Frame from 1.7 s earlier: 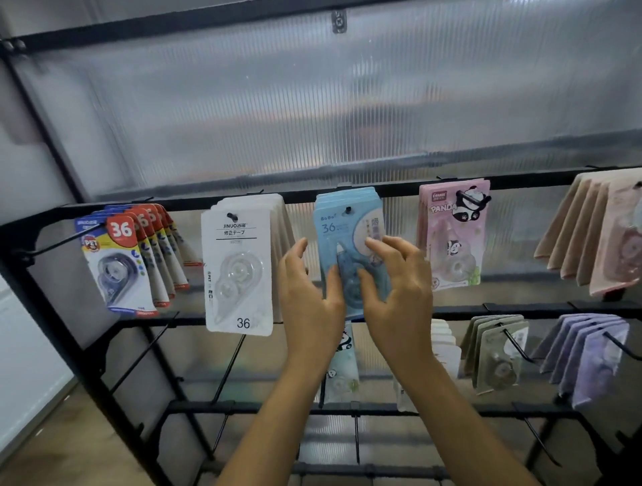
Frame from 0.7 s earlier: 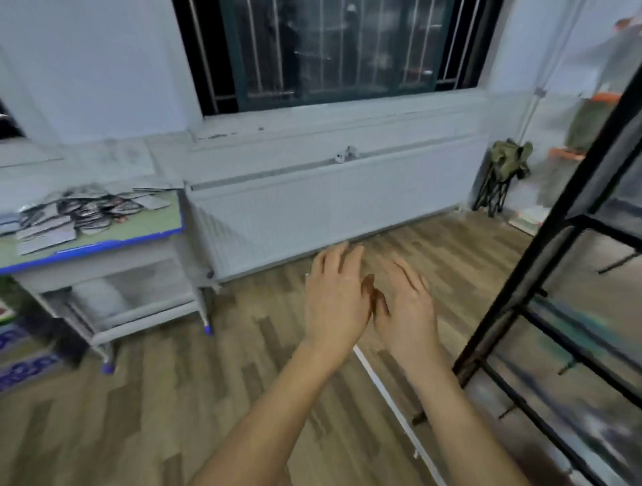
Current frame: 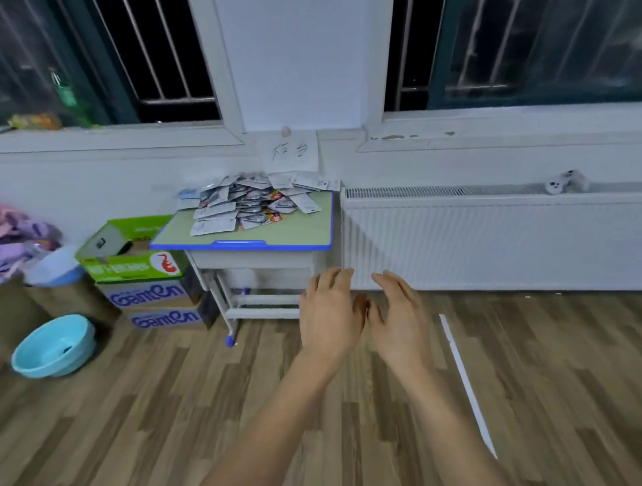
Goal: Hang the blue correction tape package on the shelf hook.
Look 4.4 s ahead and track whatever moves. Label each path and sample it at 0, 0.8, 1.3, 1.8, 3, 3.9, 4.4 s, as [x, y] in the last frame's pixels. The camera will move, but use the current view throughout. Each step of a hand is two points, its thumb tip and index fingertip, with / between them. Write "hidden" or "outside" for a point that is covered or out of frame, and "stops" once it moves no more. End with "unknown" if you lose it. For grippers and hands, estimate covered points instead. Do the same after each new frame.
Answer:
blue correction tape package: hidden [257, 219] [257, 219] [248, 223] [251, 201] [345, 212] [483, 355]
blue correction tape package: hidden [258, 211] [258, 211] [255, 212] [259, 184] [357, 223] [513, 453]
left hand: [360, 292]/[350, 269] [251, 201]/[242, 195] [248, 202]/[246, 204] [243, 204]/[247, 203] [229, 157]/[247, 163] [311, 185]/[316, 181] [424, 310]/[438, 316]
right hand: [375, 300]/[374, 271] [258, 207]/[258, 195] [256, 195]/[257, 190] [249, 193]/[253, 192] [255, 169]/[245, 162] [322, 207]/[343, 191] [435, 416]/[519, 458]

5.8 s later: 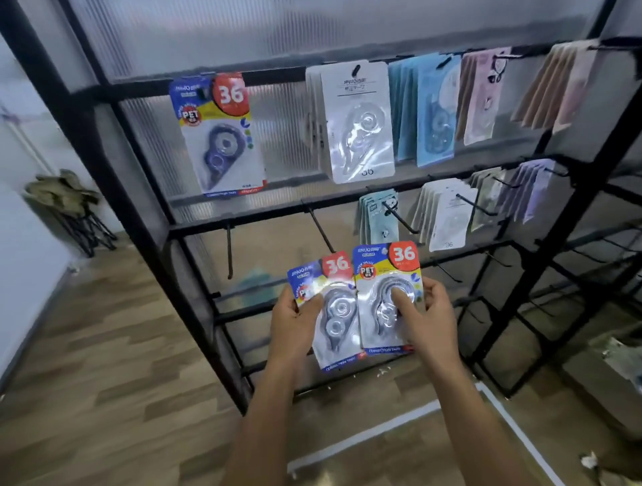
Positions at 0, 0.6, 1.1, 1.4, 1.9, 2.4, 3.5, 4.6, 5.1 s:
blue correction tape package: [329, 311] [344, 291] [333, 290] [337, 287] [336, 289] [327, 272] [316, 220] [312, 213] hidden
blue correction tape package: [389, 298] [386, 279] [366, 280] [374, 276] [373, 274] [365, 278] [343, 302] [323, 254] [314, 236]
left hand: [323, 294]/[323, 285] [331, 265]/[338, 270] [330, 264]/[339, 267] [330, 264]/[336, 270] [327, 269]/[330, 277] [317, 251]/[322, 262] [313, 233]/[327, 248] [307, 227]/[310, 225] [299, 212]/[289, 217]
right hand: [393, 292]/[409, 284] [392, 269]/[403, 256] [372, 269]/[381, 256] [380, 264]/[388, 251] [383, 260]/[388, 250] [372, 268]/[379, 261] [350, 289]/[351, 279] [322, 258]/[327, 259] [320, 234]/[332, 238]

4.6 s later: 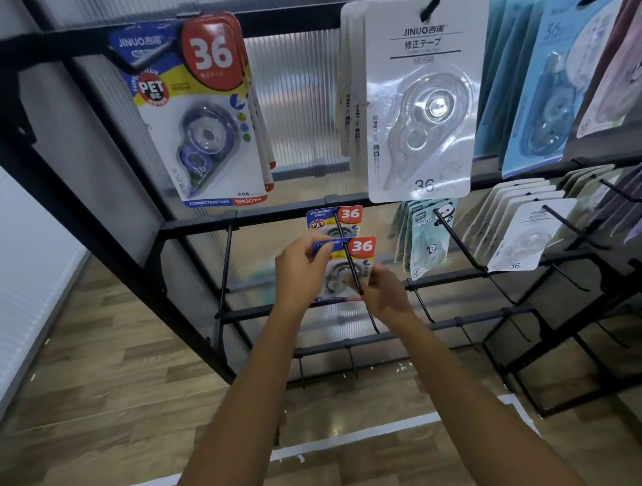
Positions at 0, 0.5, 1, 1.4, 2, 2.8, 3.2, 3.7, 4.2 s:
blue correction tape package: [346, 267] [338, 239] stops
left hand: [327, 241]/[331, 238] [319, 215]/[307, 219] [288, 334]/[280, 326] outside unknown
right hand: [343, 277]/[350, 277] [344, 244]/[360, 247] [303, 331]/[310, 319] outside unknown

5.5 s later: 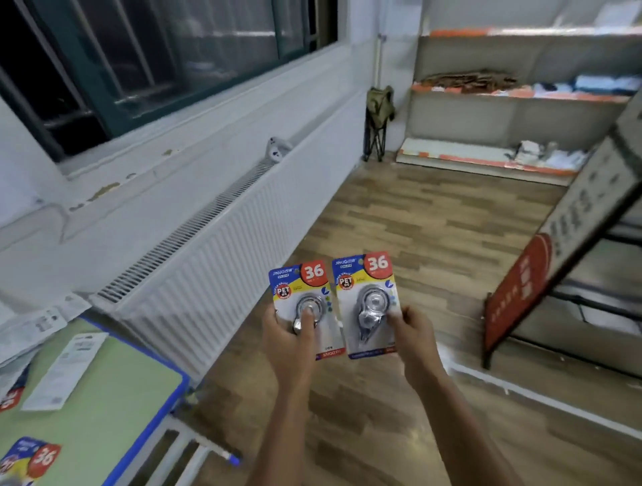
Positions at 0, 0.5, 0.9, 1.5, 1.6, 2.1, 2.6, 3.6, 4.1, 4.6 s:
blue correction tape package: [306, 309] [519, 293] [634, 258] outside outside outside outside outside outside outside
blue correction tape package: [367, 305] [597, 317] outside outside outside outside outside outside outside outside
left hand: [308, 307]/[286, 302] [530, 296]/[510, 288] outside/[625, 247] outside outside outside outside outside outside outside
right hand: [388, 309]/[383, 317] [629, 337]/[623, 337] outside outside outside outside outside unknown

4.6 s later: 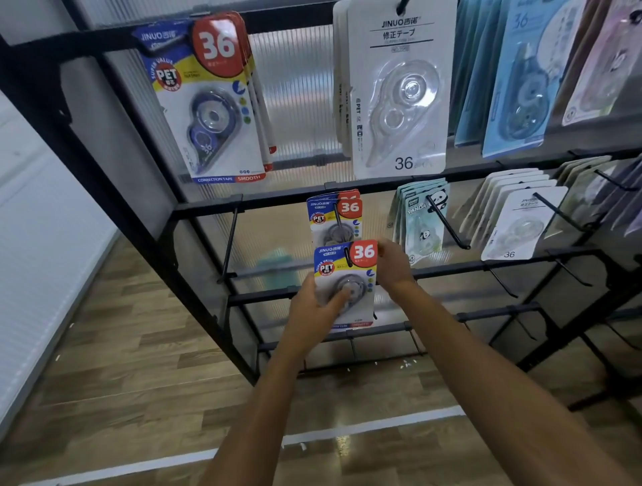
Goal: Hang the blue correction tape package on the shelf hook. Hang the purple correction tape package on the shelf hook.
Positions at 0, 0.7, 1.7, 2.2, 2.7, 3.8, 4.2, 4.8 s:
blue correction tape package: [346, 285] [337, 235] hidden hidden hidden hidden hidden hidden
left hand: [350, 288]/[336, 276] [332, 256]/[309, 257] outside unknown
right hand: [360, 251]/[362, 254] [349, 272]/[346, 276] outside unknown

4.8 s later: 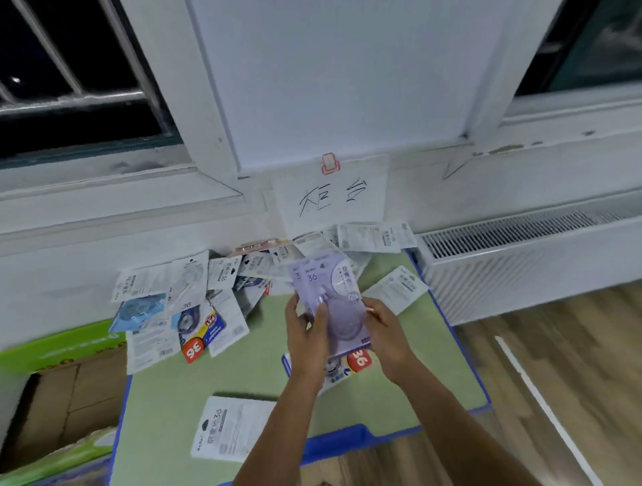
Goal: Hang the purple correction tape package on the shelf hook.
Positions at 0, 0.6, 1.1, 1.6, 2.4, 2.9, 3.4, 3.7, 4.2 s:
purple correction tape package: [303, 291] [554, 372] outside hidden hidden hidden hidden hidden hidden
purple correction tape package: [335, 304] outside hidden hidden hidden hidden hidden hidden hidden
left hand: [323, 305]/[304, 294] [578, 399]/[561, 370] outside unknown
right hand: [362, 317]/[351, 309] outside unknown

